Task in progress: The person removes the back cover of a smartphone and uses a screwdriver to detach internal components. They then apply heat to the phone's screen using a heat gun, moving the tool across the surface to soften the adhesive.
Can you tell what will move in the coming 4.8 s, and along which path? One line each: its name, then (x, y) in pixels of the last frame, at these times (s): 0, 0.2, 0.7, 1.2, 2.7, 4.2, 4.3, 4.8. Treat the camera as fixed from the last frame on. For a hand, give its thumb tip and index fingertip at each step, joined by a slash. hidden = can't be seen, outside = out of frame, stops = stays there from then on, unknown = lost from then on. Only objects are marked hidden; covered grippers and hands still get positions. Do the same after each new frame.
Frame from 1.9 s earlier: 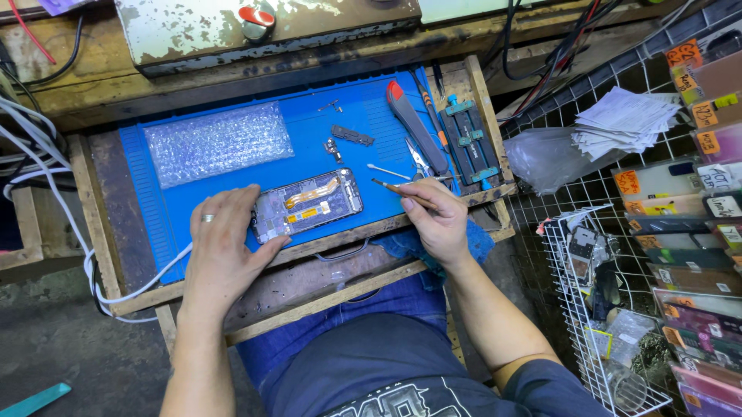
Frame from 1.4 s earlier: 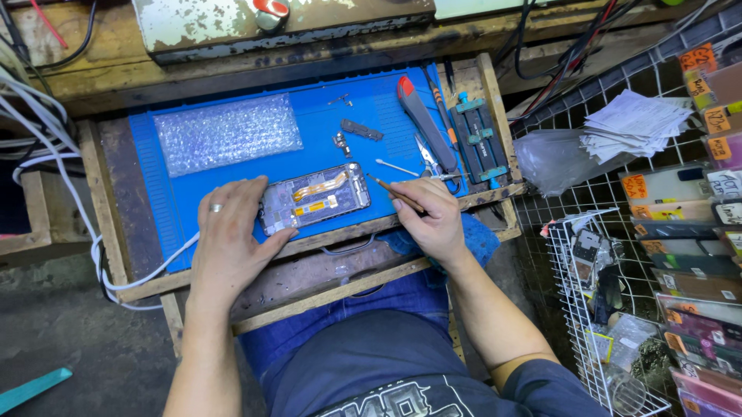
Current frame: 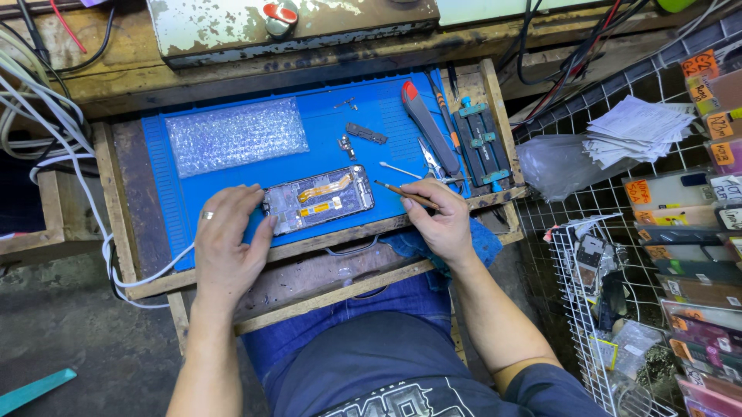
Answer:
smartphone: (319, 199) (319, 199) (319, 199) (319, 201) (319, 201) (280, 121) (284, 125) (281, 103)
bubble wrap pouch: (236, 137) (236, 137) (236, 137) (236, 137) (187, 125) (209, 218) (208, 216) (204, 209)
thin brown-handled blade tool: (410, 197) (409, 194) (411, 192) (377, 184) (367, 189) (313, 71) (312, 74) (331, 56)
left hand: (272, 217)/(259, 193) (289, 229)/(272, 185) (294, 236)/(276, 185) (295, 237)/(279, 189) (165, 169)/(160, 170) (205, 253)/(201, 241) (205, 249)/(201, 239) (205, 246)/(201, 231)
right hand: (403, 201)/(403, 187) (404, 200)/(404, 187) (409, 199)/(405, 183) (379, 217)/(373, 199) (361, 207)/(358, 195) (317, 101)/(311, 91) (315, 104)/(309, 94) (330, 97)/(325, 86)

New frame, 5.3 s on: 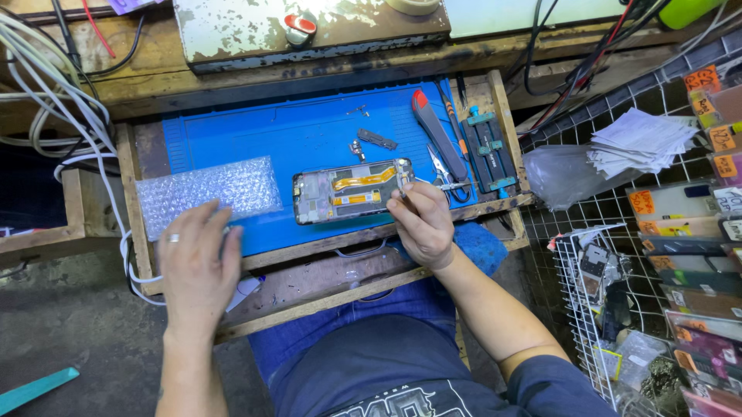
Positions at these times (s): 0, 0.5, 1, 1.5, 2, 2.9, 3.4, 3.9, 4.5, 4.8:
smartphone: (351, 191) (353, 212) (343, 223) (345, 227) (345, 225) (352, 223) (350, 222) (350, 223) (344, 194) (341, 190)
bubble wrap pouch: (209, 197) (205, 183) (200, 180) stops
thin brown-handled blade tool: (402, 195) (409, 202) (394, 209) (396, 178) (371, 180) (391, 179) (383, 176) (380, 179) (398, 155) (389, 155)
left hand: (241, 228)/(229, 208) (270, 208)/(259, 179) (309, 260)/(304, 230) (319, 270)/(301, 222) (333, 262)/(318, 200) (344, 258)/(329, 205) (345, 256)/(328, 204) (342, 259)/(327, 206) (315, 208)/(301, 179) (321, 227)/(306, 179)
right hand: (391, 206)/(389, 199) (393, 219)/(394, 207) (388, 233)/(384, 219) (392, 213)/(388, 192) (374, 217)/(367, 194) (384, 208)/(388, 191) (381, 210)/(380, 190) (376, 213)/(377, 191) (391, 195)/(389, 173) (387, 192)/(386, 171)

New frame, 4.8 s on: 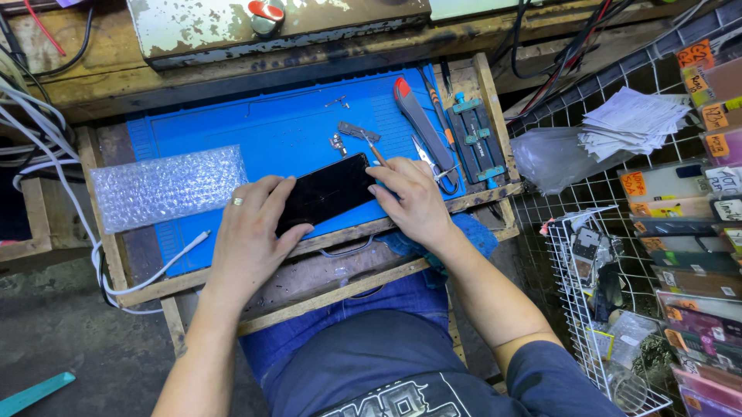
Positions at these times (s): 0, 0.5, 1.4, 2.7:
bubble wrap pouch: (169, 188) (169, 188) (169, 188) (161, 162)
thin brown-handled blade tool: (376, 152) (391, 142) (355, 95) (414, 127)
left hand: (307, 230)/(288, 181) (307, 232)/(291, 181) (304, 227)/(293, 172) (171, 183)/(164, 173)
right hand: (374, 191)/(373, 169) (386, 175)/(378, 152) (350, 125)/(352, 118) (426, 171)/(426, 152)

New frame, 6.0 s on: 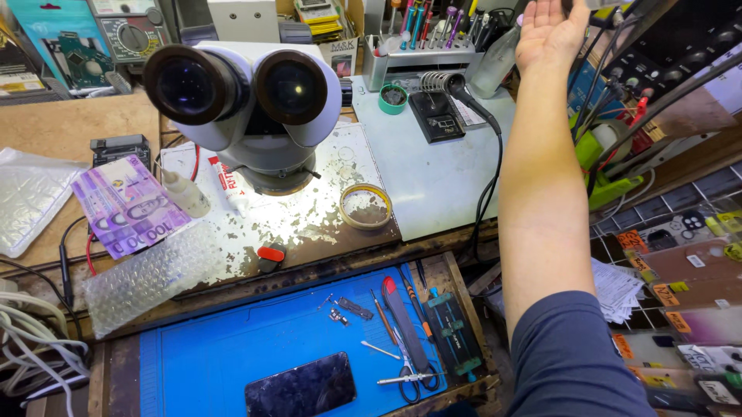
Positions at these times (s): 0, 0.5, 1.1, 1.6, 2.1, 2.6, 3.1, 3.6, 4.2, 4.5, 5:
black heat gun: hidden hidden (572, 70) (462, 166) (455, 347) outside outside outside outside outside outside

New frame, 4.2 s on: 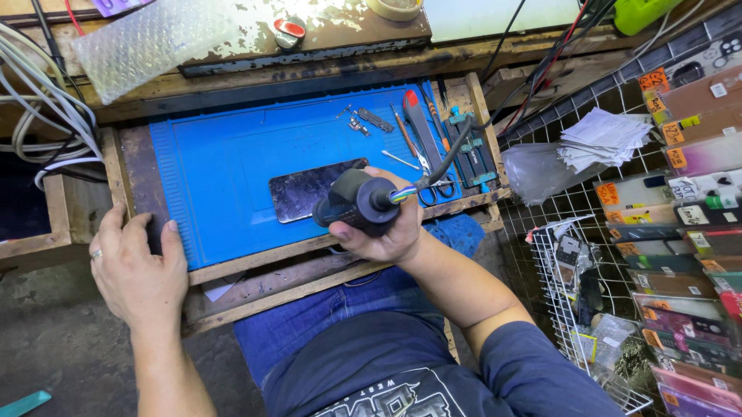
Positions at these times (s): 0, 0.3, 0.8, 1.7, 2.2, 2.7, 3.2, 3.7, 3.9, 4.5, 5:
black heat gun: (357, 202) (413, 189) (439, 181) (396, 122) (341, 131) (414, 115) (332, 133) (294, 138) (288, 139) (283, 144) (283, 145)
right hand: (337, 229)/(382, 172) (384, 213)/(433, 161) (409, 198)/(456, 166) (366, 141)/(414, 100) (313, 151)/(358, 107) (383, 126)/(422, 100) (300, 155)/(349, 106) (261, 166)/(304, 111) (253, 165)/(297, 110) (251, 175)/(290, 118) (250, 176)/(291, 119)

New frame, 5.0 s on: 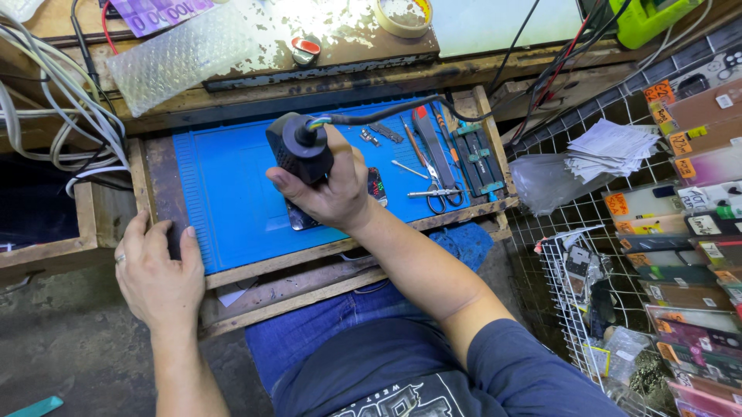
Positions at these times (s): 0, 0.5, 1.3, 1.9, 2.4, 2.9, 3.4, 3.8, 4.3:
black heat gun: (300, 148) (303, 140) (326, 138) (329, 142) (321, 141) (313, 137) (363, 131) (421, 125) (391, 135)
right hand: (269, 177)/(307, 124) (272, 167)/(313, 115) (298, 162)/(337, 111) (302, 168)/(339, 116) (294, 172)/(331, 119) (286, 167)/(325, 112) (333, 154)/(376, 105) (393, 141)/(433, 104) (361, 155)/(404, 111)

